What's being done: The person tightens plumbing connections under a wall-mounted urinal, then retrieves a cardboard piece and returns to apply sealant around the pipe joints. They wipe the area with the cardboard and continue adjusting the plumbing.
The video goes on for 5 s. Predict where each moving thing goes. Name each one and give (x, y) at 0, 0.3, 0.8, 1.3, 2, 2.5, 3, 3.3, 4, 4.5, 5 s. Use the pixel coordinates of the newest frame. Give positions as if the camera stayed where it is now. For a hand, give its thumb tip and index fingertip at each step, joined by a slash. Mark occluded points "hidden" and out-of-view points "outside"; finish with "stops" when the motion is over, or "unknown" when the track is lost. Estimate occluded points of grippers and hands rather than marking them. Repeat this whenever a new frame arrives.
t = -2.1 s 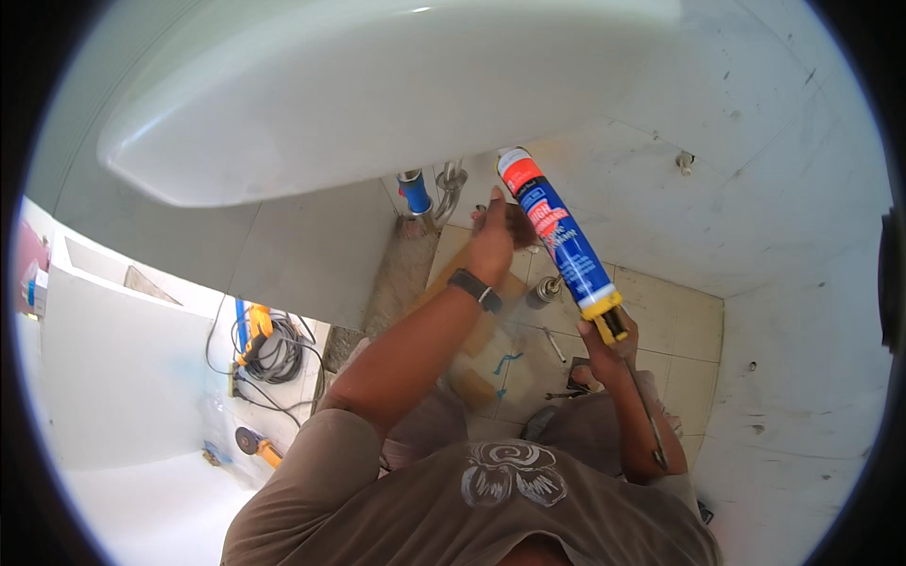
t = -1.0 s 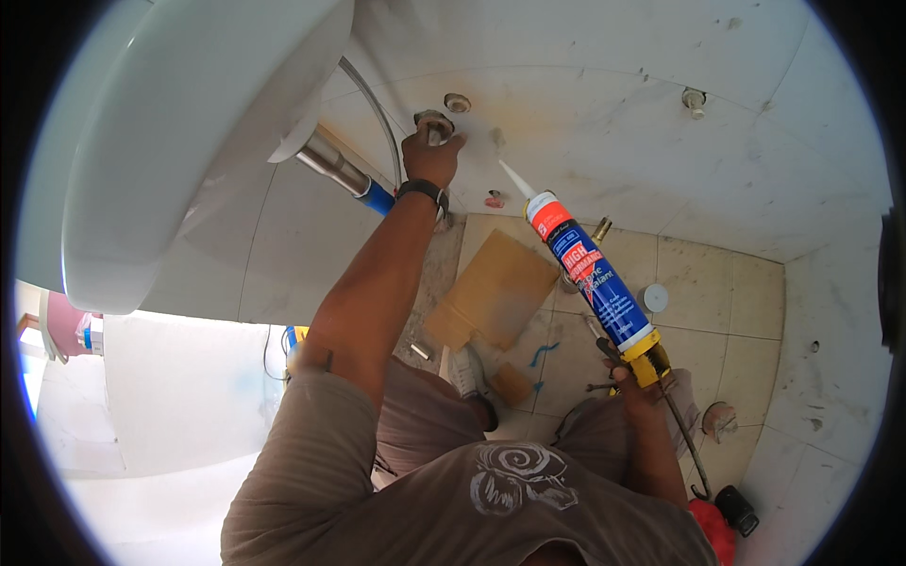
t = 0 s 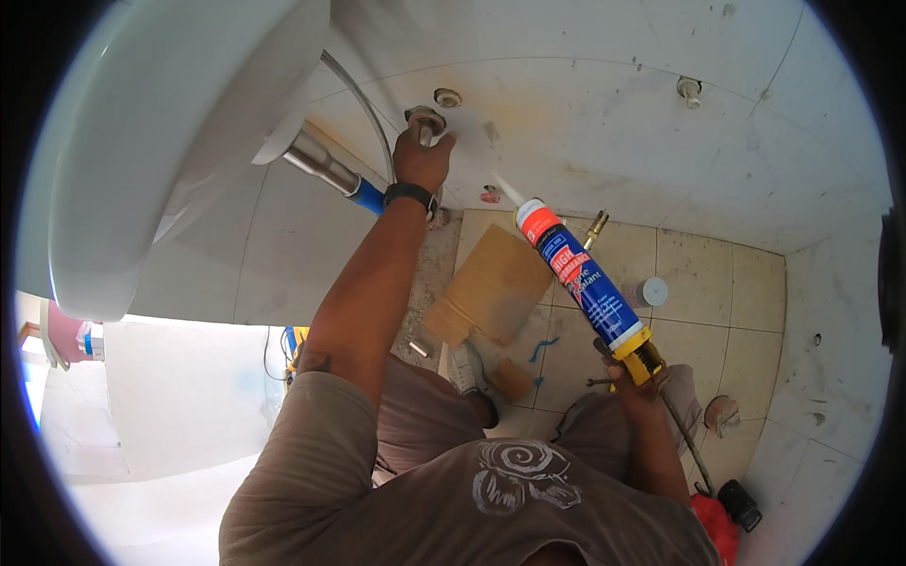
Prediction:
yellow caulking gun with blue sealant tube: (592, 290) (594, 291) (591, 294) (593, 294) (607, 281) (544, 223) (526, 196) (505, 176) (510, 180) (521, 183) (527, 181)
left hand: (453, 135)/(430, 124) (452, 132)/(425, 121) (465, 133)/(442, 130) (478, 144)/(439, 123) (518, 200)/(523, 196) (481, 139)/(493, 148) (461, 121)/(475, 126) (435, 111)/(453, 110) (434, 106)/(453, 111) (442, 109)/(460, 113) (450, 109)/(466, 114)
right hand: (607, 368)/(616, 354) (607, 372)/(618, 360) (608, 376)/(617, 364) (613, 374)/(621, 362) (625, 369)/(638, 343) (589, 310)/(613, 295) (581, 274)/(610, 264) (565, 256)/(599, 248) (566, 260)/(592, 239) (579, 263)/(611, 251) (590, 260)/(621, 252)

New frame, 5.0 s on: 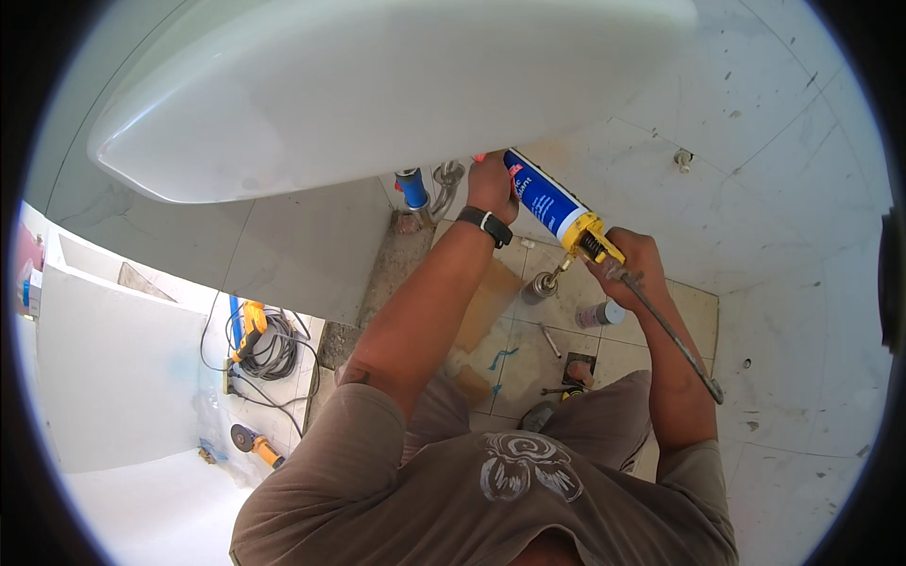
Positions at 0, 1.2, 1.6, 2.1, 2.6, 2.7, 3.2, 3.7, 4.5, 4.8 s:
yellow caulking gun with blue sealant tube: (549, 202) (559, 209) (560, 210) (565, 214) (569, 216) (569, 217) (572, 220) stops
left hand: (502, 141)/(510, 148) (509, 145)/(515, 154) (509, 145)/(517, 154) (516, 152)/(523, 160) (518, 152)/(525, 162) (518, 152)/(526, 162) (521, 156)/(528, 164) (521, 156)/(526, 165) stops
right hand: (587, 260)/(608, 256) (598, 269)/(613, 260) (602, 271)/(617, 261) (608, 277)/(622, 268) (612, 278)/(627, 270) (613, 279)/(628, 271) (610, 281)/(627, 270) (613, 284)/(627, 274) stops

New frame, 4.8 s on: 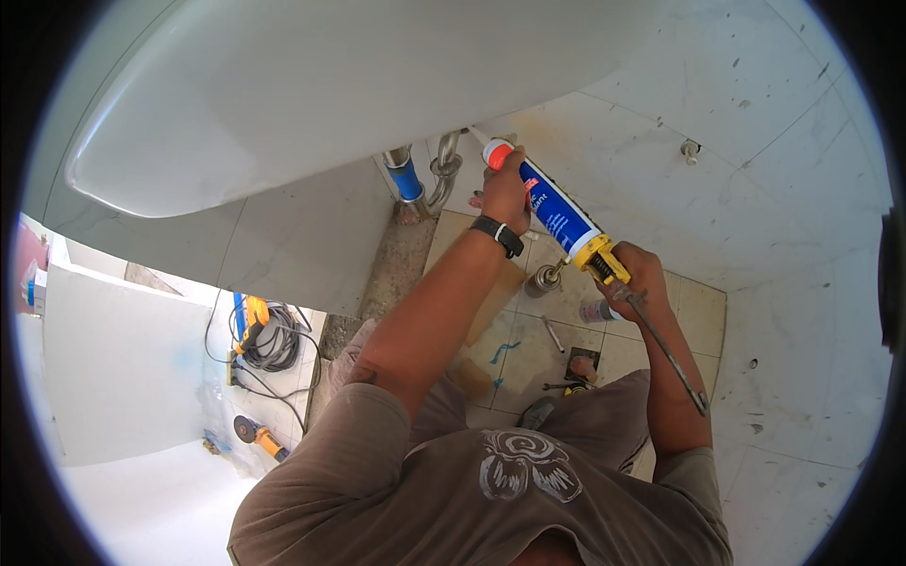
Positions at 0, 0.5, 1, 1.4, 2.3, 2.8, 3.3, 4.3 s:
yellow caulking gun with blue sealant tube: (561, 215) (559, 217) (556, 221) (547, 223) (516, 223) stops
left hand: (516, 148)/(517, 157) (516, 149)/(516, 156) (515, 153)/(515, 161) (509, 158)/(511, 165) (485, 156)/(492, 168) stops
right hand: (601, 280)/(612, 265) (589, 278)/(613, 265) (594, 282)/(605, 259) (580, 286)/(597, 258) (560, 282)/(573, 262) (560, 283)/(574, 262) (566, 283)/(579, 264) (563, 290)/(578, 268)

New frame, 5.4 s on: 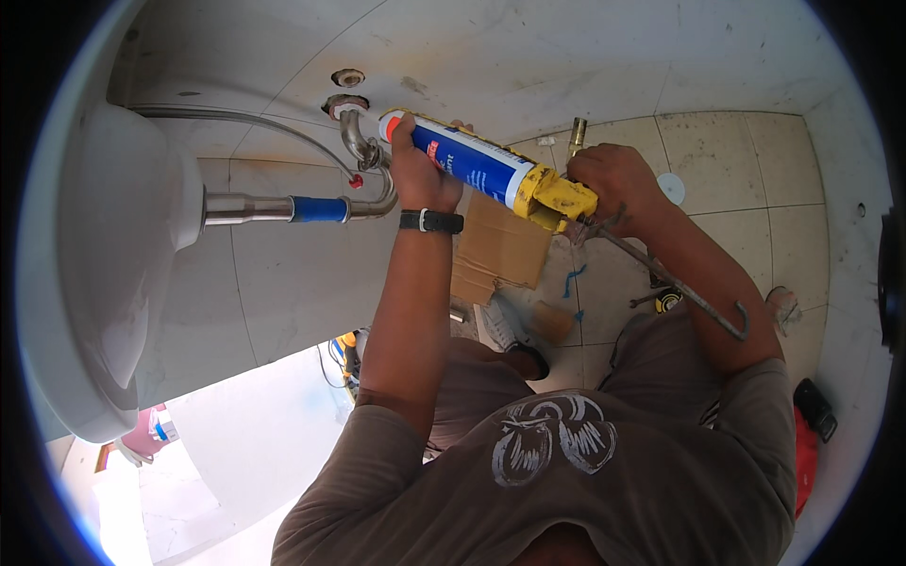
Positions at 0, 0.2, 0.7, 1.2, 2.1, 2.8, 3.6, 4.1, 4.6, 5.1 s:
yellow caulking gun with blue sealant tube: (486, 168) (484, 168) (488, 163) (493, 161) (483, 156) (461, 141) (446, 139) (447, 138) (439, 141) (433, 144)
left hand: (405, 117)/(427, 119) (405, 115)/(425, 119) (411, 112)/(429, 115) (399, 115)/(424, 113) (398, 121)/(434, 104) (406, 116)/(428, 97) (407, 125)/(418, 98) (410, 122)/(419, 97) (403, 125)/(412, 100) (402, 125)/(410, 101)
right hand: (575, 207)/(579, 182) (573, 203)/(575, 180) (575, 204)/(574, 175) (577, 216)/(572, 174) (534, 245)/(559, 216) (504, 245)/(540, 195) (482, 249)/(525, 178) (482, 252)/(528, 180) (477, 253)/(524, 186) (469, 261)/(514, 200)

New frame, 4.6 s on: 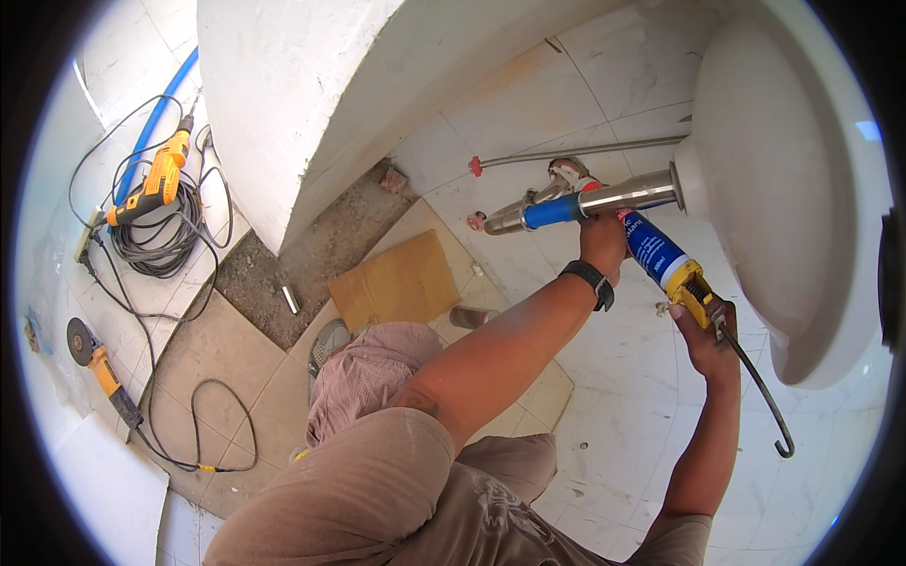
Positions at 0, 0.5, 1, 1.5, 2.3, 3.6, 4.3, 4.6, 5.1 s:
yellow caulking gun with blue sealant tube: (655, 250) (657, 250) (657, 254) (658, 253) (660, 255) (607, 407) hidden hidden (181, 411)
left hand: (604, 198)/(616, 199) (606, 199)/(616, 198) (604, 194)/(607, 195) (608, 192)/(611, 194) (614, 185)/(611, 193) (662, 362)/(642, 326) unknown
right hand: (674, 307)/(684, 303) (677, 308)/(685, 304) (675, 310)/(683, 307) (678, 311)/(686, 309) (679, 316)/(694, 317) (578, 505)/(597, 460) (664, 483)/(704, 439) (615, 431)/(637, 395) (536, 432)/(546, 411)

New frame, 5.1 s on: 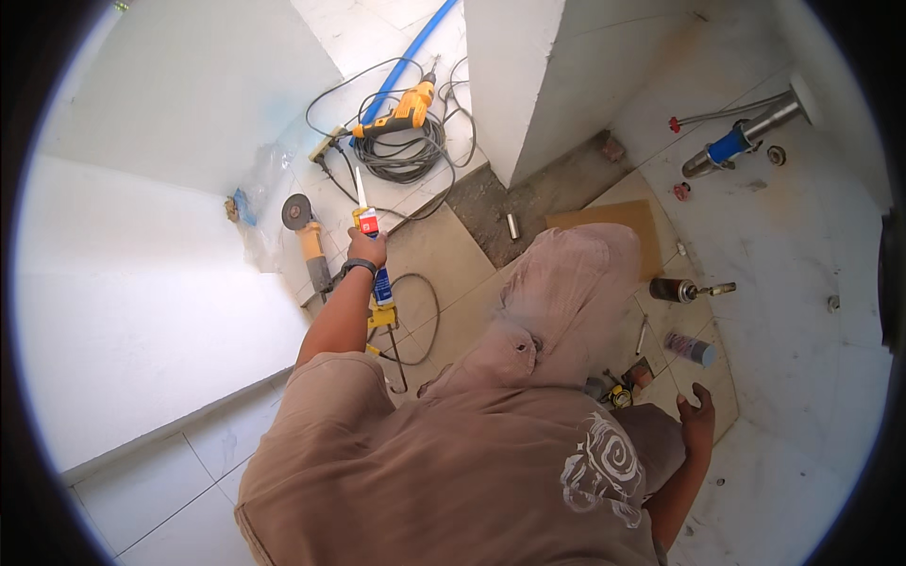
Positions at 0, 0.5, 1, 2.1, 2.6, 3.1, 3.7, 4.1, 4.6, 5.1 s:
yellow caulking gun with blue sealant tube: (379, 280) (366, 303) hidden (411, 264) stops
small cardboard piece: hidden hidden (570, 322) (665, 283) (663, 273) (675, 273) (659, 287) (661, 286) (652, 284) (657, 279)
left hand: (382, 233)/(355, 232) (358, 271)/(337, 271) (470, 122)/(460, 102) (685, 290)/(672, 277) (698, 227)/(689, 232) (705, 248)/(703, 236) (703, 258)/(703, 252) (706, 251)/(705, 238) (703, 245)/(701, 235) (700, 236)/(703, 225)
right hand: (680, 397)/(695, 384) (660, 396)/(674, 387) (596, 312)/(603, 309) (712, 289)/(717, 278) (705, 288)/(693, 285) (712, 281)/(717, 265) (706, 269)/(697, 275) (710, 279)/(707, 263) (702, 265)/(687, 262) (700, 260)/(688, 263)

